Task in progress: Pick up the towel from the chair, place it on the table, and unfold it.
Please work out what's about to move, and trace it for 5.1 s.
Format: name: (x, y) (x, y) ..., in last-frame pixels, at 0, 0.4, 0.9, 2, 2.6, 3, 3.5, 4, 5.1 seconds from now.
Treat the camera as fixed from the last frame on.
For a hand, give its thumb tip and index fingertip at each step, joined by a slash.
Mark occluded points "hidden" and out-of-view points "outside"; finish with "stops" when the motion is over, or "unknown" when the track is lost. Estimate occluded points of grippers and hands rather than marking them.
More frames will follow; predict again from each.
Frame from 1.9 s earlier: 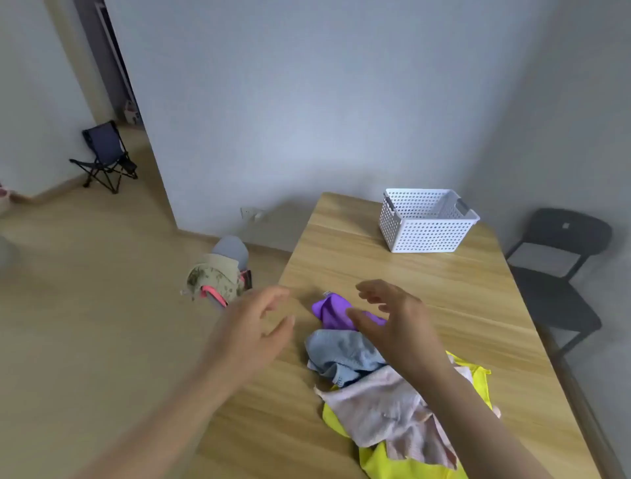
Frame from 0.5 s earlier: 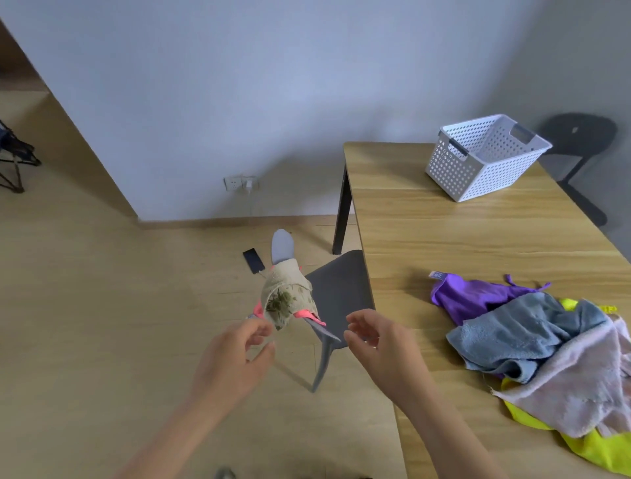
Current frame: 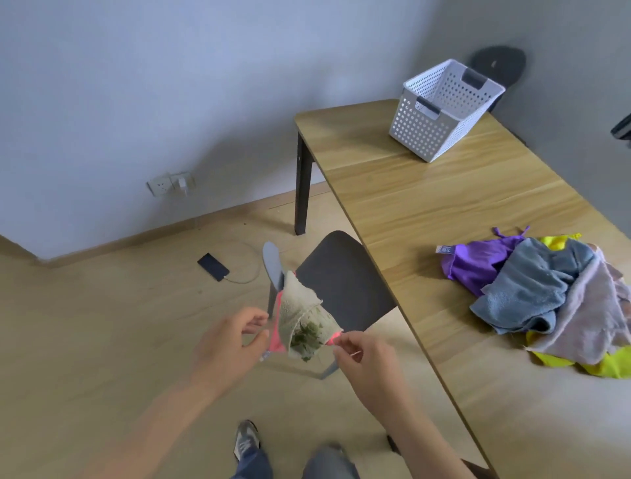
beige floral towel: (306, 319) (299, 312) (300, 313) (343, 328) (434, 326) (551, 412) outside outside outside
coral pink towel: (277, 331) (277, 331) (277, 331) (304, 312) (357, 299) (445, 346) (628, 414) outside outside
left hand: (266, 332)/(271, 318) (247, 319)/(251, 307) (255, 318)/(260, 310) (303, 294)/(303, 299) (361, 272)/(369, 263) (478, 315)/(483, 314) outside outside outside
right hand: (336, 349)/(330, 350) (302, 322)/(303, 334) (297, 316)/(297, 326) (370, 304)/(374, 312) (502, 306)/(507, 315) outside outside outside outside

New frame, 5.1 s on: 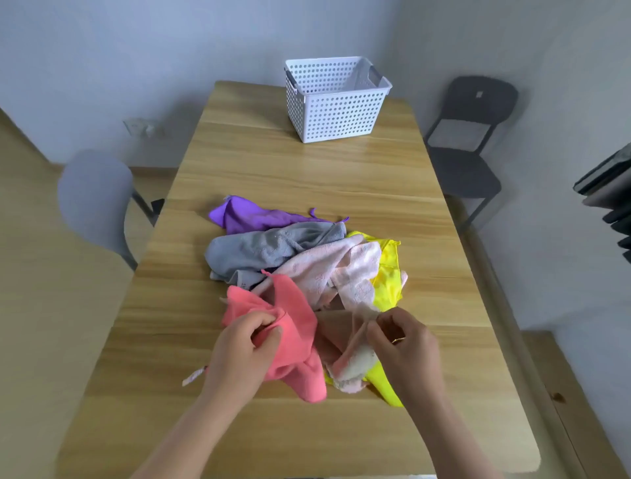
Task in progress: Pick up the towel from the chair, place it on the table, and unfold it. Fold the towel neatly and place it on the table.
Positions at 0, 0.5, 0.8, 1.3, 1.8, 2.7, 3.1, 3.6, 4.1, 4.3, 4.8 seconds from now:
beige floral towel: (348, 343) (341, 354) (346, 373) (351, 332) (347, 254) (341, 243) (347, 261) (351, 347) (353, 349) (351, 351) (354, 388)
coral pink towel: (284, 331) (287, 345) (285, 387) (281, 348) (286, 257) (285, 242) stops
pile of purple, gray, pale pink and yellow cloths: (311, 259) (311, 259) (311, 259) (311, 252) (310, 193) (319, 180) stops
left hand: (279, 331)/(285, 328) (294, 336)/(292, 331) (290, 419)/(277, 385) (311, 388)/(284, 329) (317, 287)/(298, 242) (314, 273)/(311, 261) (321, 304)/(319, 290) (337, 377)/(333, 363) (349, 370)/(344, 344) (344, 373)/(340, 345) (353, 401)/(353, 379)
right hand: (371, 324)/(378, 337) (342, 343)/(346, 347) (339, 398)/(350, 360) (332, 364)/(343, 328) (331, 280)/(342, 252) (352, 237)/(353, 222) (369, 240)/(367, 238) (385, 364)/(385, 374) (384, 355)/(391, 338) (383, 364)/(388, 364) (376, 420)/(370, 399)

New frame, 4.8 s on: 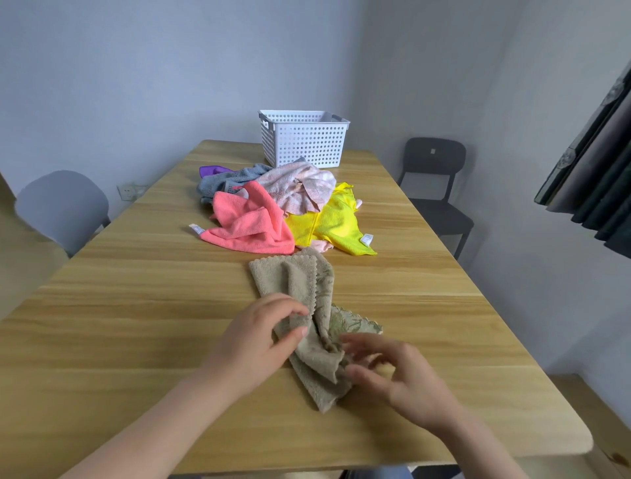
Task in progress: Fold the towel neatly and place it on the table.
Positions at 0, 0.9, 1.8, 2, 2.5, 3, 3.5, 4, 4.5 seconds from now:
beige floral towel: (314, 321) (323, 315) (318, 346) (311, 350) (312, 354) (310, 359) (309, 258) (321, 171) (306, 212)
left hand: (311, 326)/(313, 312) (289, 300)/(280, 308) (274, 339)/(281, 338) (284, 336)/(293, 333) (293, 340)/(303, 337) (286, 313)/(291, 317) (249, 143)/(247, 152) (227, 56)/(234, 64) (227, 83)/(235, 88)
right hand: (347, 368)/(337, 341) (384, 322)/(380, 332) (332, 350)/(341, 352) (312, 353)/(322, 350) (308, 349)/(312, 346) (307, 337)/(312, 331) (353, 213)/(356, 219) (394, 56)/(404, 74) (374, 59)/(385, 79)

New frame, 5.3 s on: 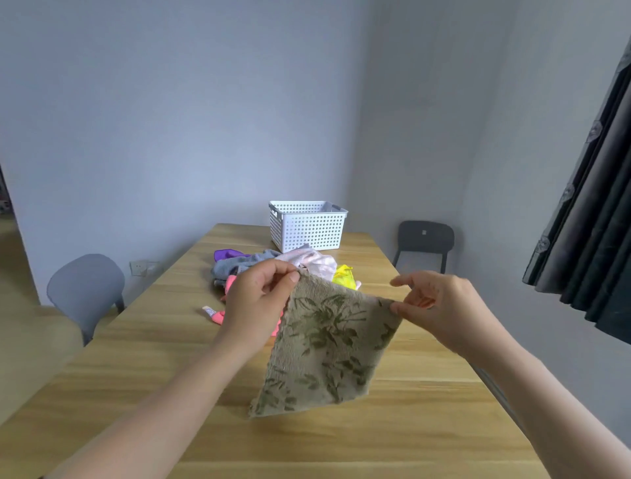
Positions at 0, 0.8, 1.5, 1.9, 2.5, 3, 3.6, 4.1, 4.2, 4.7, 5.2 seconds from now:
beige floral towel: (325, 346) (352, 395) (388, 382) (388, 369) (337, 432) (353, 440) (355, 437) (369, 442) (364, 444) (364, 443) (305, 443)
left hand: (294, 274)/(299, 275) (325, 360)/(320, 363) (330, 406)/(335, 408) (322, 412)/(329, 413) (278, 386)/(275, 382) (274, 388)/(259, 398) (304, 390)/(286, 358) (369, 438)/(351, 398) (388, 435)/(370, 389) (376, 437)/(369, 398) (250, 419)/(259, 413)
right hand: (390, 307)/(391, 294) (371, 324)/(373, 334) (397, 280)/(397, 292) (412, 265)/(409, 276) (412, 348)/(412, 352) (416, 378)/(421, 384) (425, 395)/(429, 402) (438, 420)/(448, 442) (440, 433)/(450, 448) (439, 417)/(445, 433) (307, 390)/(314, 399)

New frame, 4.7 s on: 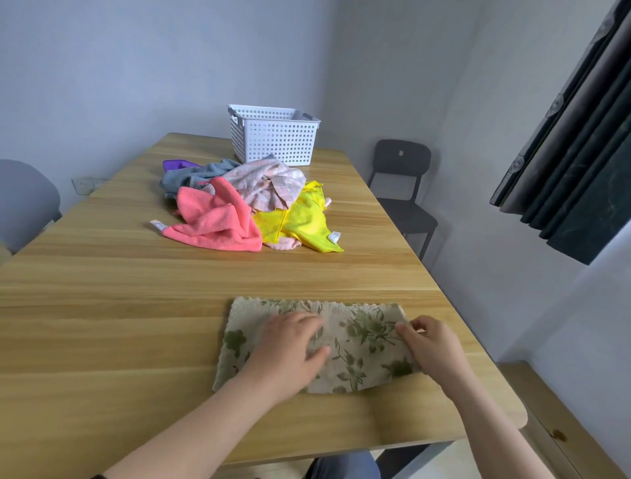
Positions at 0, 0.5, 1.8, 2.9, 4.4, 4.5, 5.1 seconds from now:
beige floral towel: (323, 346) (261, 348) (276, 347) (280, 336) (275, 333) (273, 332) (266, 335)
left hand: (334, 340)/(330, 306) (203, 328)/(214, 323) (272, 330)/(270, 301) (308, 332)/(307, 297) (251, 342)/(259, 326) (256, 347)/(262, 327) (241, 314)/(253, 324)
right hand: (397, 321)/(401, 334) (264, 299)/(272, 307) (294, 332)/(309, 343) (334, 373)/(329, 371) (307, 297)/(316, 305) (294, 295)/(303, 297) (291, 324)/(286, 305)

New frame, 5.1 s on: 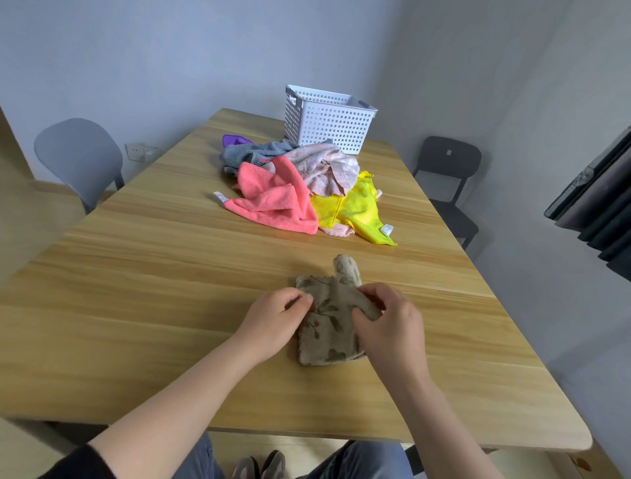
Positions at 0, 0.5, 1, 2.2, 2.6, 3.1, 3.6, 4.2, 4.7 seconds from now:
beige floral towel: (332, 316) (324, 310) (329, 308) (334, 314) (338, 319) (345, 309) (261, 289) (165, 239) (153, 234)
left hand: (311, 293)/(317, 303) (315, 272)/(304, 288) (316, 263)/(304, 278) (328, 292)/(343, 279) (341, 294)/(341, 262) (366, 347)/(364, 305) (276, 307)/(284, 273) (183, 259)/(196, 231) (244, 247)/(244, 228)
right hand: (359, 309)/(355, 290) (325, 324)/(315, 333) (322, 341)/(316, 321) (344, 353)/(337, 348) (360, 310)/(356, 305) (395, 326)/(391, 311) (368, 314)/(363, 303) (292, 270)/(291, 262) (299, 228)/(310, 211)

